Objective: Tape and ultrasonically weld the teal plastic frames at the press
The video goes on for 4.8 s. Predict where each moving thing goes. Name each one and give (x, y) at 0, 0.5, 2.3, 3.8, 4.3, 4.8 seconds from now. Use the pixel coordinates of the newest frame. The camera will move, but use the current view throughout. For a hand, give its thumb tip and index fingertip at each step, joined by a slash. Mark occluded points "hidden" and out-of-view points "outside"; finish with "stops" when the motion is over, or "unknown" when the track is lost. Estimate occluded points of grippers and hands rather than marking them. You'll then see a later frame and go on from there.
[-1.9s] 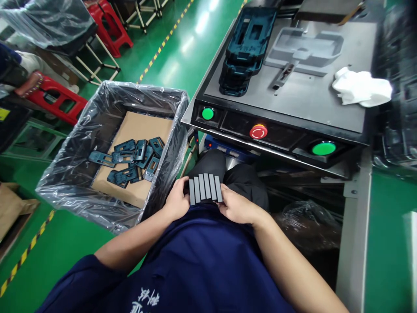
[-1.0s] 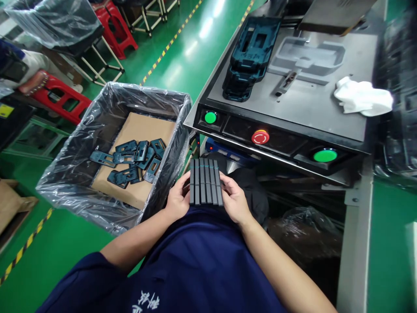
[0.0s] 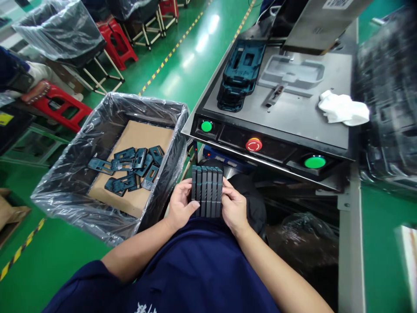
stack of teal plastic frames: (207, 191) (210, 188) (202, 187) (260, 39) (257, 47) (255, 50)
right hand: (220, 193)/(215, 192) (225, 198)/(220, 203) (216, 175)/(209, 185) outside outside/(262, 6) outside/(255, 7)

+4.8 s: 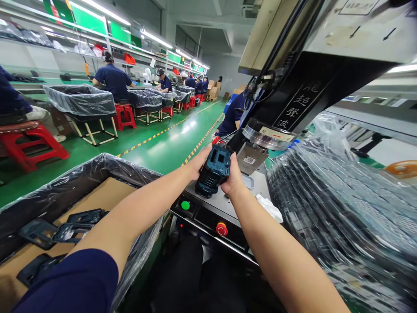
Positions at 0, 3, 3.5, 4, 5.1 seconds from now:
teal plastic frame: hidden hidden hidden (249, 162) outside
right hand: (234, 151)/(216, 155) (193, 292)/(191, 277) (195, 296)/(192, 280) (196, 297)/(194, 283) outside/(266, 296)

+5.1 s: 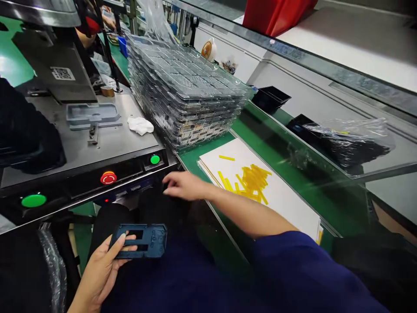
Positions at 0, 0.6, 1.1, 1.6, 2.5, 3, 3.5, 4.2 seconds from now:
teal plastic frame: (139, 241) (131, 231) (118, 226) (113, 227) (113, 239) (104, 139) (92, 109) (90, 110)
yellow tape strip: (227, 157) (199, 169) (160, 185) (125, 231) (127, 240) (110, 145) (95, 115) (89, 114)
left hand: (127, 235)/(127, 232) (115, 236)/(123, 229) (112, 236)/(117, 229) (107, 234)/(115, 228) (122, 238)/(118, 231) (113, 231)/(113, 232) (111, 228)/(115, 229) (111, 225)/(117, 227)
right hand: (165, 192)/(162, 183) (221, 158)/(220, 159) (160, 181)/(159, 172) (127, 222)/(133, 216) (143, 227)/(118, 215) (123, 150)/(114, 128) (104, 120)/(100, 99) (97, 118)/(95, 106)

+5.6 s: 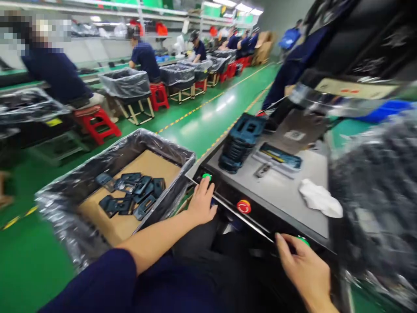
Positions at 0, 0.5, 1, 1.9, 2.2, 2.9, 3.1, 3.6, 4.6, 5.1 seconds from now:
teal plastic frame: (280, 156) (280, 156) (280, 156) (276, 153) (277, 152) (276, 153) (277, 153) (281, 172) (238, 266) (229, 257)
yellow tape strip: (277, 160) hidden hidden (272, 156) (270, 156) (270, 156) (270, 156) (260, 181) (231, 252) (221, 239)
left hand: (215, 207)/(214, 186) (211, 242)/(211, 227) (212, 242)/(213, 228) (208, 237)/(213, 229) (209, 236)/(213, 229) (209, 237)/(213, 229) (209, 237)/(214, 230) (208, 235)/(211, 229) (231, 243)/(222, 243) (228, 248)/(215, 222)

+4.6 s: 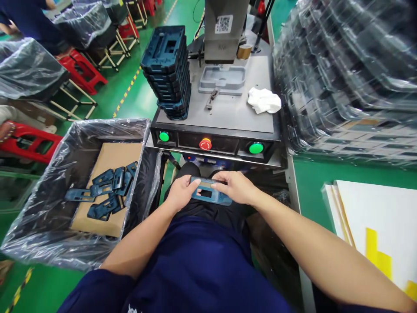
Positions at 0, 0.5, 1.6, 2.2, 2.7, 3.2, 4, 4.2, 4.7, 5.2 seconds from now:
teal plastic frame: (210, 191) (203, 189) outside outside hidden hidden hidden hidden hidden outside
teal plastic frame: (164, 47) (164, 47) (164, 47) (164, 47) (164, 47) (164, 47) (159, 47) (164, 52) (202, 155) (215, 218)
yellow tape strip: (207, 185) (198, 181) outside hidden hidden hidden hidden hidden hidden hidden
left hand: (203, 179)/(199, 183) (205, 184)/(190, 170) (197, 174)/(193, 165) (198, 171)/(195, 162) (199, 169)/(196, 163) (198, 168)/(195, 161) (201, 170)/(197, 160) (199, 171)/(195, 160) (191, 173)/(189, 167) (211, 199)/(211, 197)
right hand: (213, 185)/(212, 184) (210, 181)/(202, 180) (405, 12)/outside outside outside unknown

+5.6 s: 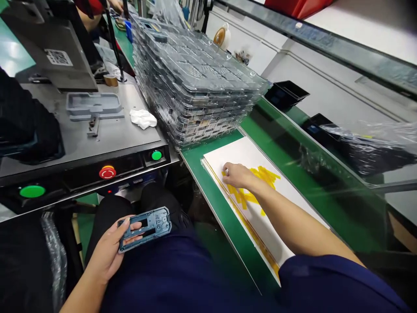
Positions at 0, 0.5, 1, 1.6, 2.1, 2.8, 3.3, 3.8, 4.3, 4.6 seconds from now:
teal plastic frame: (145, 229) (142, 220) (126, 214) (125, 211) (118, 220) (99, 118) (94, 100) (88, 100) (93, 98) (93, 98)
yellow tape strip: (228, 181) (184, 179) (120, 226) (127, 220) (122, 224) (95, 124) (91, 104) stops
left hand: (131, 221)/(133, 216) (124, 217)/(127, 214) (106, 215)/(113, 212) (130, 221)/(124, 210) (124, 226)/(123, 211) (119, 216)/(106, 205) (117, 212)/(107, 203) (118, 211)/(108, 202) (114, 213)/(101, 206) (92, 196)/(54, 193)
right hand: (225, 178)/(224, 170) (189, 171)/(188, 167) (132, 214)/(140, 207) (136, 208)/(141, 207) (146, 215)/(123, 201) (116, 129)/(109, 107) (107, 110)/(104, 99) (102, 105)/(101, 101) (134, 158)/(139, 164) (151, 159)/(154, 167)

